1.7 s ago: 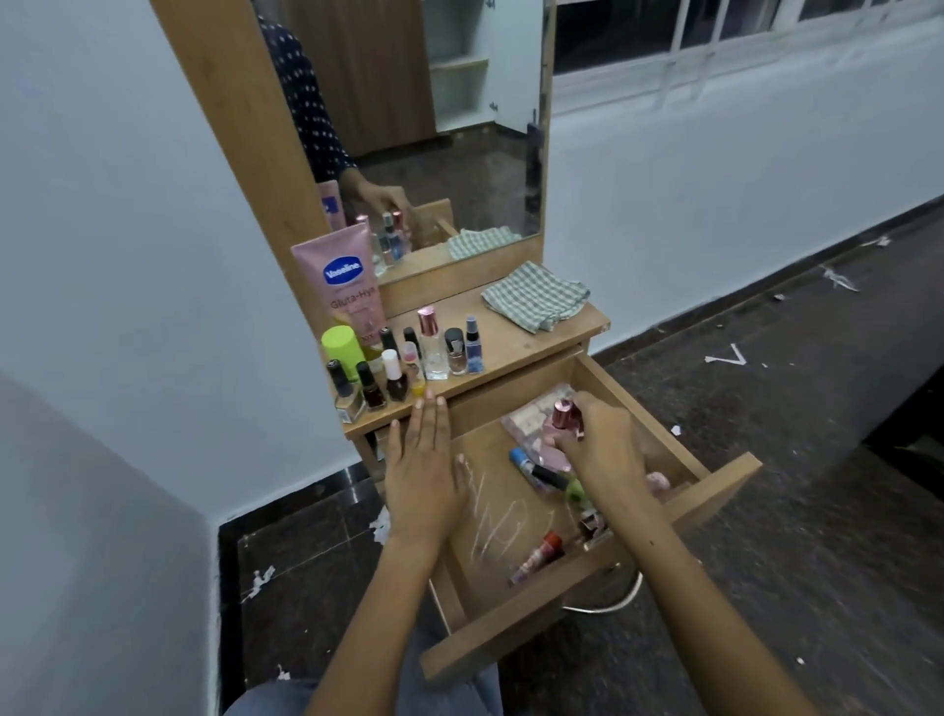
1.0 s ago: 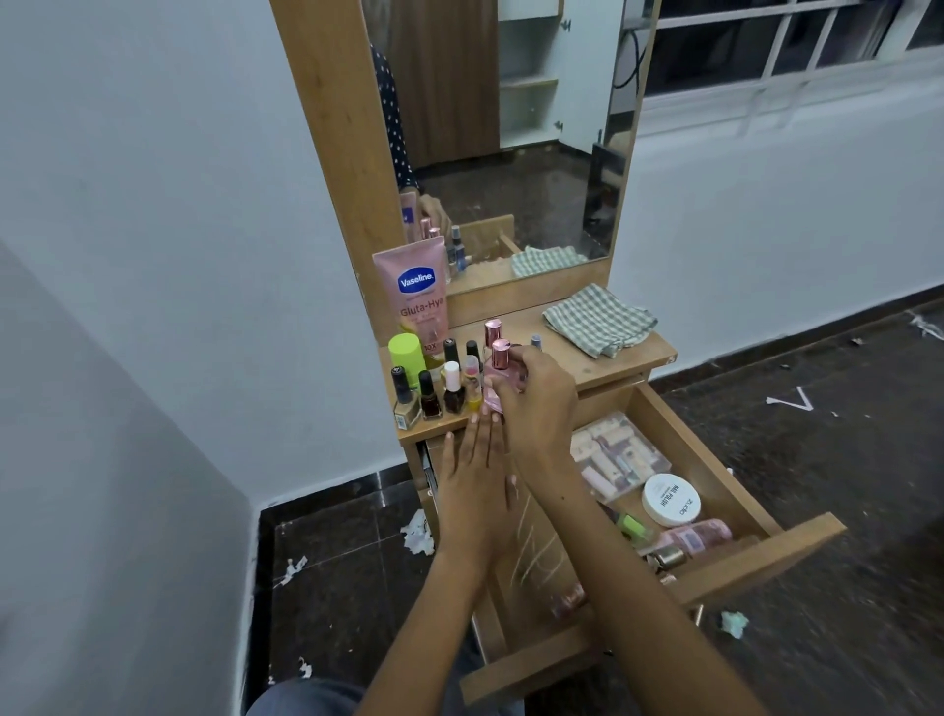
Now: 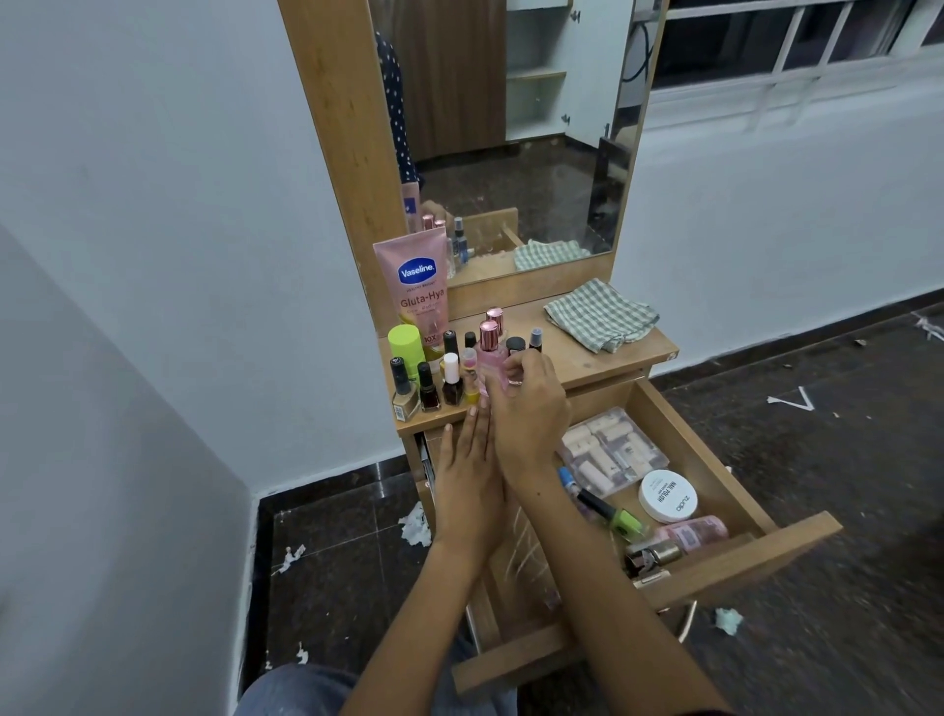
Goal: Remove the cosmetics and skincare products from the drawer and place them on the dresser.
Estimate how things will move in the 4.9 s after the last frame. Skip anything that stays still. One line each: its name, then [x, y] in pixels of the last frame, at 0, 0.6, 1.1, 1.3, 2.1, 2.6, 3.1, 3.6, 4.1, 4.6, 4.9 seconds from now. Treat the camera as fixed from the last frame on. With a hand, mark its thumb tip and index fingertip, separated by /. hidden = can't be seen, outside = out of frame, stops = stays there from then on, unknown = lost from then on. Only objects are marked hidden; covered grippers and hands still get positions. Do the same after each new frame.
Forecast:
clear plastic box of false nails: [609, 452] [609, 452] [604, 443] [603, 445] [584, 461] [615, 380] [563, 346] [562, 335] stops
left hand: [518, 463]/[496, 402] [506, 465]/[487, 415] [511, 461]/[489, 405] [512, 455]/[492, 400] [515, 454]/[492, 396] [513, 457]/[490, 407] [509, 466]/[486, 425] [509, 469]/[486, 419] [513, 458]/[489, 401] [511, 471]/[486, 416] [510, 463]/[487, 412]
right hand: [489, 372]/[505, 369] [594, 458]/[614, 431] [550, 455]/[616, 421] [547, 460]/[613, 418] [530, 461]/[587, 429] [585, 413]/[607, 330] [583, 386]/[540, 328] [589, 370]/[589, 340] [535, 385]/[554, 363] [528, 367]/[534, 361] [537, 378]/[543, 364]

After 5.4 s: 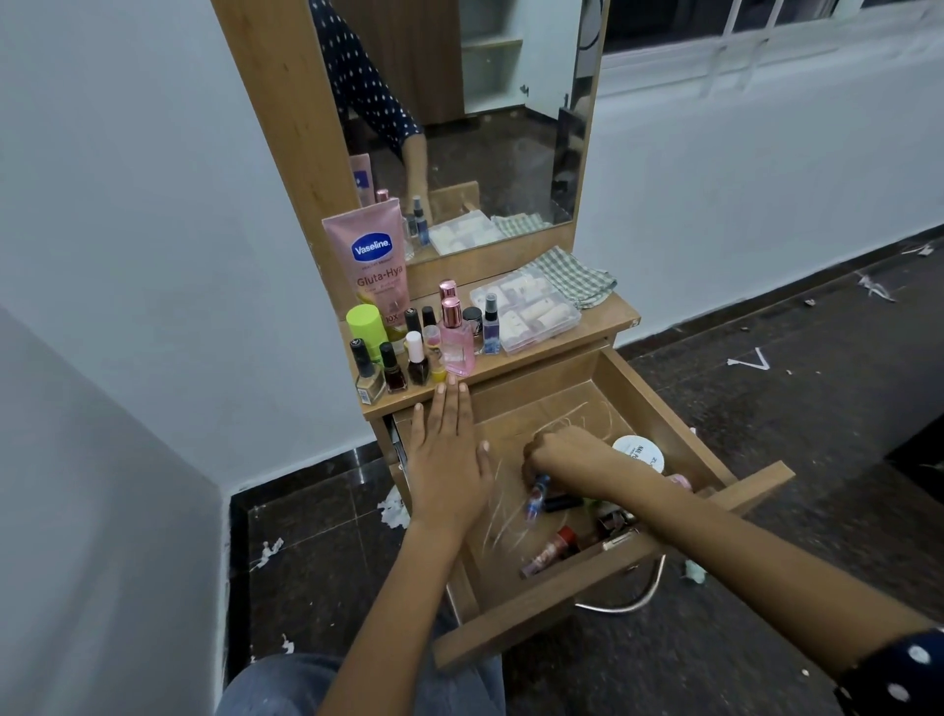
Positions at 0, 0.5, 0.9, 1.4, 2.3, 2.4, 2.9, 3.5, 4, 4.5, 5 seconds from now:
blue lip balm tube: [537, 496] [530, 358] [480, 332] stops
green nail polish with black cap: [562, 502] [562, 502] [562, 502] [562, 502] [505, 343] [501, 341] [491, 330] [488, 308] stops
pink lip balm with red base: [549, 552] [549, 552] [549, 552] [549, 552] [549, 552] [549, 552] [549, 552] [549, 552] [538, 461] [493, 337] [491, 330]
left hand: [484, 429]/[458, 378] [483, 430]/[457, 376] [482, 439]/[455, 394] [477, 439]/[457, 389] [479, 436]/[455, 389] [479, 435]/[459, 383] [478, 439]/[453, 397] [479, 434]/[457, 382] [481, 428]/[458, 378] [481, 439]/[455, 393] [480, 429]/[459, 379]
right hand: [549, 473]/[527, 476] [517, 378]/[526, 363] [476, 358]/[489, 342] [570, 476]/[559, 458] [497, 336]/[505, 324] [494, 339]/[503, 321] [489, 335]/[498, 320] [566, 526]/[544, 524] [555, 474]/[541, 465] [483, 359]/[494, 341] [502, 386]/[513, 371]

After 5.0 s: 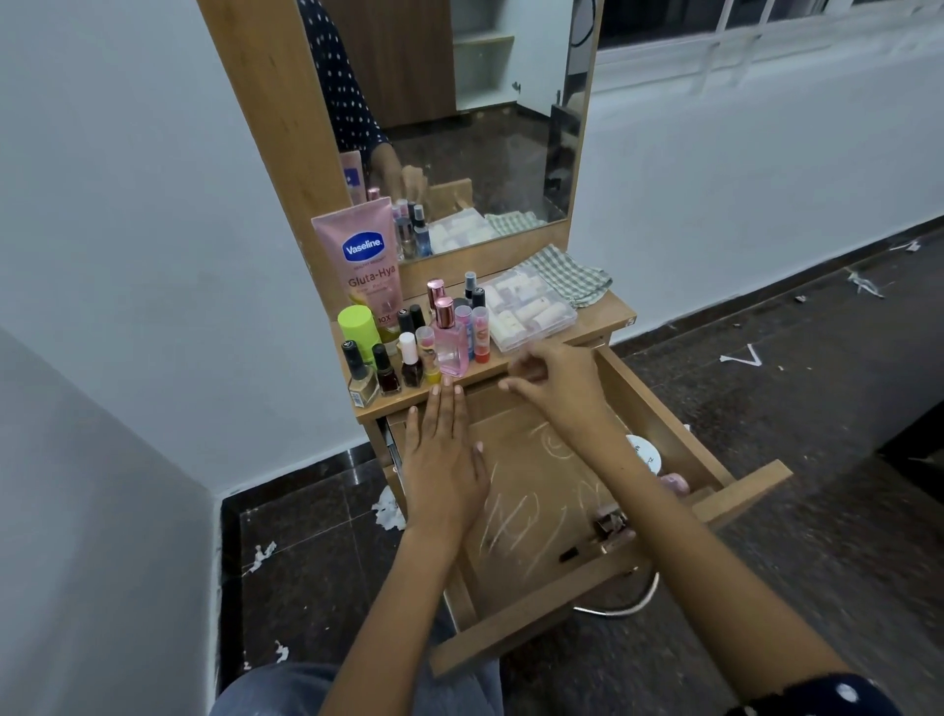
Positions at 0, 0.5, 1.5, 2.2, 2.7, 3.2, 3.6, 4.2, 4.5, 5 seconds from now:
nude nail polish with black cap: [578, 549] [578, 549] [482, 362] [475, 348] stops
round white cream jar: [643, 455] [643, 455] [643, 455] [643, 455] [643, 455] [624, 462] [547, 342] [519, 299] stops
small glass bottle with dark cap: [611, 524] [611, 524] [611, 524] [611, 524] [611, 524] [611, 524] [611, 524] [611, 524] [611, 524] [577, 490]
left hand: [476, 431]/[453, 381] [479, 434]/[452, 385] [478, 432]/[452, 379] [473, 438]/[449, 393] stops
right hand: [498, 388]/[508, 372] [572, 533]/[562, 520] [472, 365]/[486, 352] [475, 360]/[485, 351] [545, 420]/[546, 408] [628, 477]/[624, 452] [529, 361]/[551, 318] [543, 344]/[539, 332] [638, 503]/[610, 492] [582, 493]/[567, 474]

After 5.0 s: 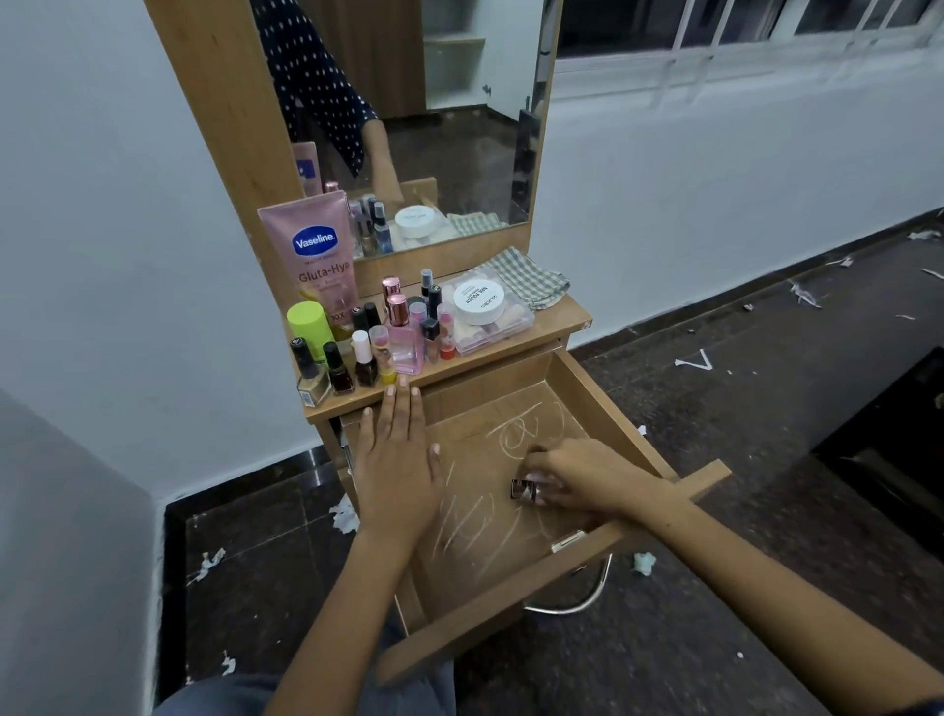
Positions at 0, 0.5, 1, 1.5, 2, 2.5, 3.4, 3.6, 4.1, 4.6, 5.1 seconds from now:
small glass bottle with dark cap: [528, 490] [485, 476] [389, 402] [205, 350] [252, 321] [277, 310] hidden hidden hidden hidden hidden
pink bottle with white cap: [582, 492] [582, 492] [582, 492] [582, 492] [582, 492] [582, 492] [582, 492] [560, 481] [516, 369] [393, 208] [367, 260]
left hand: [429, 442]/[406, 395] [433, 431]/[411, 380] [403, 420]/[393, 394] [251, 366]/[238, 357] [278, 325]/[272, 309] [301, 323]/[310, 300] [309, 438]/[319, 427] [408, 465]/[417, 448] [434, 424]/[442, 379] [387, 340]/[398, 288] [379, 354]/[385, 299]
right hand: [536, 493]/[523, 474] [489, 484]/[482, 465] [386, 426]/[405, 378] [419, 451]/[421, 452] [413, 465]/[411, 464] [410, 466]/[412, 468] [476, 450]/[472, 440] [562, 482]/[567, 455] [501, 393]/[518, 365] [378, 232]/[402, 196] [374, 284]/[388, 264]

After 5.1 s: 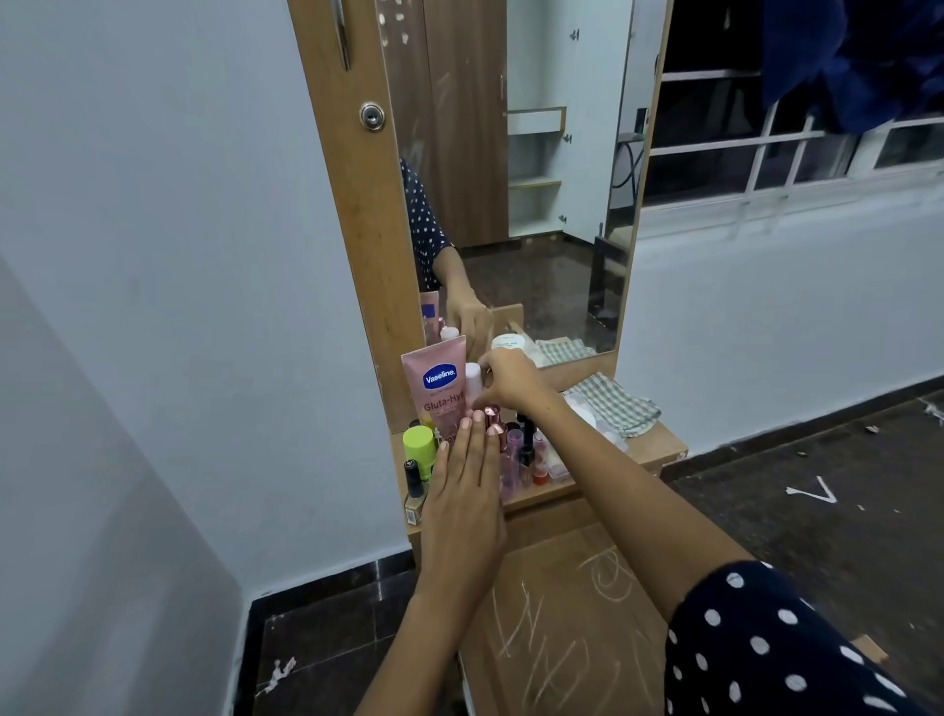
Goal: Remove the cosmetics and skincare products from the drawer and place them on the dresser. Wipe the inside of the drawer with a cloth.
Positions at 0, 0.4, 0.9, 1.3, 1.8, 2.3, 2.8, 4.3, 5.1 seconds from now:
clear plastic box of false nails: [568, 455] [568, 455] [568, 455] [568, 455] [585, 441] [581, 430] [577, 430] [566, 439] [566, 439]
green checkered cloth: [617, 404] [617, 404] [617, 404] [617, 404] [640, 412] [651, 418] [647, 428] [557, 612] [550, 609]
left hand: [481, 480]/[489, 428] [484, 496]/[492, 433] [546, 553]/[550, 482] [609, 561]/[597, 492] [616, 508]/[609, 442] [598, 496]/[608, 435] [599, 489]/[607, 430] [495, 640]/[475, 568] [487, 657]/[469, 582]
right hand: [475, 408]/[489, 393] [484, 408]/[489, 393] [604, 394]/[595, 389] [633, 442]/[615, 420] [632, 446]/[625, 445] [619, 459]/[612, 427] [614, 469]/[621, 435] [537, 657]/[550, 582] [548, 635]/[535, 579]

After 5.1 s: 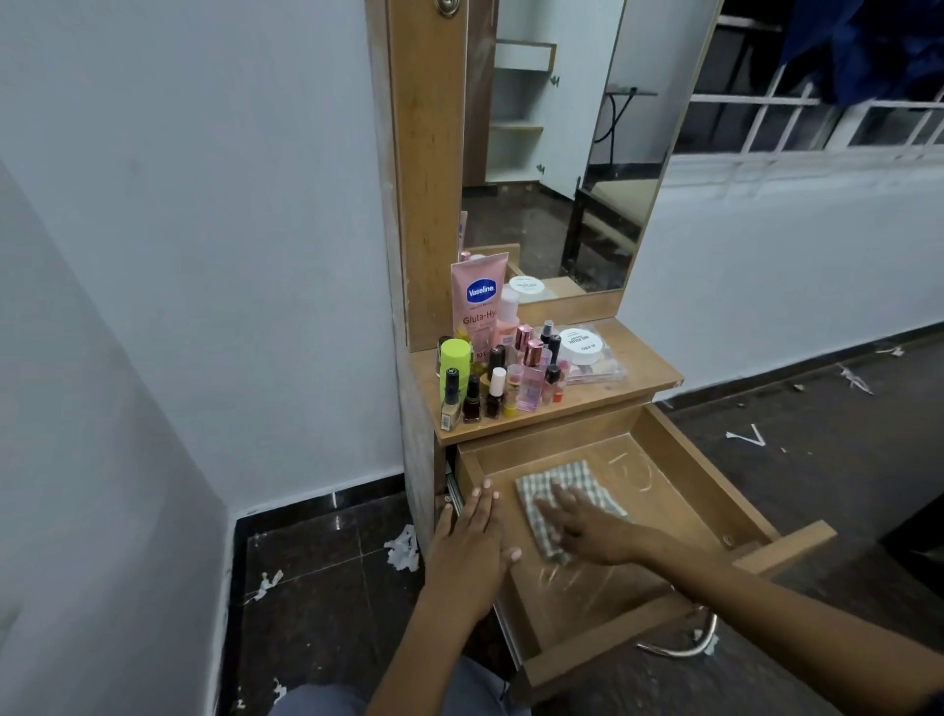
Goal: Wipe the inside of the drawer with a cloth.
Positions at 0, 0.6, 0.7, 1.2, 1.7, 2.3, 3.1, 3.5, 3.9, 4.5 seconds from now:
green checkered cloth: [568, 503] [535, 496] [536, 496] [609, 468] [539, 508] [621, 463] [664, 517] [628, 462] [612, 482] [574, 500]
right hand: [557, 528]/[543, 486] [510, 549]/[495, 508] [501, 544]/[492, 502] [587, 482]/[585, 451] [510, 554]/[503, 502] [597, 481]/[595, 451] [601, 529]/[661, 502] [574, 476]/[622, 443] [552, 482]/[599, 455] [578, 522]/[544, 485]

